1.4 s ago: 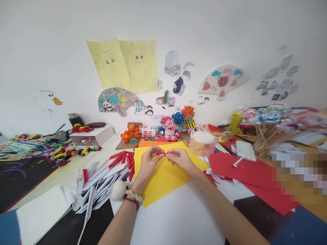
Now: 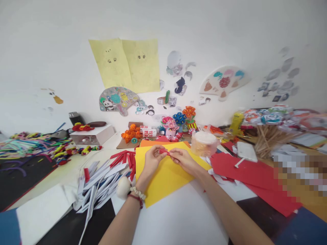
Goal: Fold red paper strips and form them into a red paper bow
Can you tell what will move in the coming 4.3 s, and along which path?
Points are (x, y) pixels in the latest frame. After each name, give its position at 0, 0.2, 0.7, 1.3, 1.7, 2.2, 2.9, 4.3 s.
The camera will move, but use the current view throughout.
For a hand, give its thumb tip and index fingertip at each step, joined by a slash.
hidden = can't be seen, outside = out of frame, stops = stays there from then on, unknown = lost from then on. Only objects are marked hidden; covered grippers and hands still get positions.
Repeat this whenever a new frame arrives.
red paper strip bow: (167, 153) (168, 153) (166, 154) (164, 153) (164, 152) (164, 152) (174, 148) (169, 153)
left hand: (168, 154)/(164, 150) (168, 154)/(164, 150) (169, 154)/(165, 151) (166, 154)/(165, 151) (166, 154)/(166, 150) (164, 152)/(164, 149) (175, 157)/(174, 157) (165, 158)/(166, 157)
right hand: (170, 154)/(170, 155) (171, 152)/(171, 157) (169, 155)/(169, 155) (168, 155)/(168, 156) (168, 155)/(167, 156) (168, 155)/(167, 148) (173, 148)/(171, 150) (170, 157)/(171, 163)

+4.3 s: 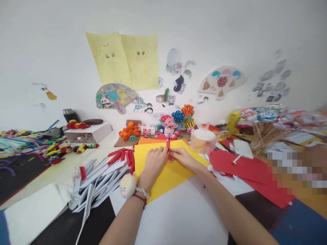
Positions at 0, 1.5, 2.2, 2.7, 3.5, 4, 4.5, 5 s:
red paper strip bow: (169, 150) (170, 153) (170, 151) (168, 153) (167, 154) (166, 155) (168, 161) (166, 160)
left hand: (165, 155)/(165, 155) (167, 154)/(168, 151) (169, 154)/(167, 147) (165, 154)/(167, 155) (162, 155)/(167, 155) (163, 156)/(167, 156) (167, 162)/(168, 162) (164, 161)/(166, 160)
right hand: (169, 153)/(170, 160) (175, 155)/(172, 159) (175, 153)/(170, 155) (171, 155)/(168, 154) (170, 156)/(171, 153) (168, 157)/(167, 154) (169, 159)/(169, 161) (167, 161)/(168, 164)

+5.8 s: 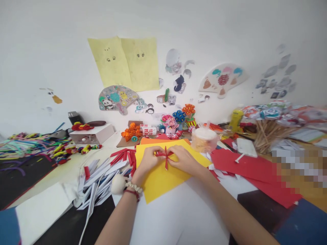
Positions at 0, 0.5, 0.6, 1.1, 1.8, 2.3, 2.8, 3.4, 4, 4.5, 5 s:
red paper strip bow: (166, 155) (167, 154) (167, 155) (169, 153) (170, 152) (172, 153) (171, 153) (171, 153) (173, 153) (171, 153) (169, 153)
left hand: (164, 157)/(166, 156) (165, 155)/(165, 154) (167, 155)/(166, 155) (167, 155)/(168, 154) (170, 154)/(167, 156) (172, 156)/(170, 161) (170, 156)/(169, 160) (171, 156)/(169, 157) (172, 156)/(171, 160) (168, 155)/(169, 158) (168, 155)/(168, 157)
right hand: (169, 160)/(168, 157) (169, 154)/(169, 157) (170, 153)/(169, 157) (171, 154)/(169, 156) (175, 151)/(171, 155) (176, 152)/(174, 157) (174, 154)/(172, 157) (175, 154)/(172, 155) (177, 154)/(174, 157) (174, 154)/(171, 156) (173, 155)/(169, 154)

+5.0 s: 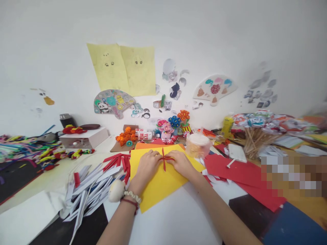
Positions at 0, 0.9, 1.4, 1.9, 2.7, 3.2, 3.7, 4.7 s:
red paper strip bow: (164, 158) (163, 162) (161, 164) (165, 158) (164, 154) (164, 155) (161, 156) (163, 158)
left hand: (164, 160)/(163, 162) (159, 164)/(162, 166) (157, 163)/(160, 166) (163, 162)/(165, 160) (160, 159)/(163, 156) (161, 157)/(162, 156) (159, 158)/(160, 158) (161, 162)/(163, 161)
right hand: (168, 160)/(165, 160) (164, 163)/(164, 165) (162, 164)/(161, 169) (169, 158)/(165, 154) (168, 156)/(168, 152) (169, 157)/(166, 156) (164, 160)/(163, 161) (164, 161)/(165, 158)

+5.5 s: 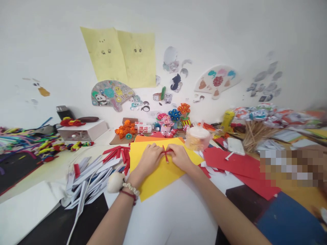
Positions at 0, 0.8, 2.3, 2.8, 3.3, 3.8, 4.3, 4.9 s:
left hand: (164, 154)/(164, 157) (161, 152)/(161, 154) (161, 152)/(163, 151) (159, 152)/(160, 149) (162, 154)/(162, 153) stops
right hand: (169, 153)/(166, 155) (167, 152)/(164, 150) (169, 150)/(164, 148) (165, 150)/(164, 144) (166, 150)/(163, 147) (165, 153)/(162, 150) (165, 154)/(164, 153) (168, 152)/(166, 155)

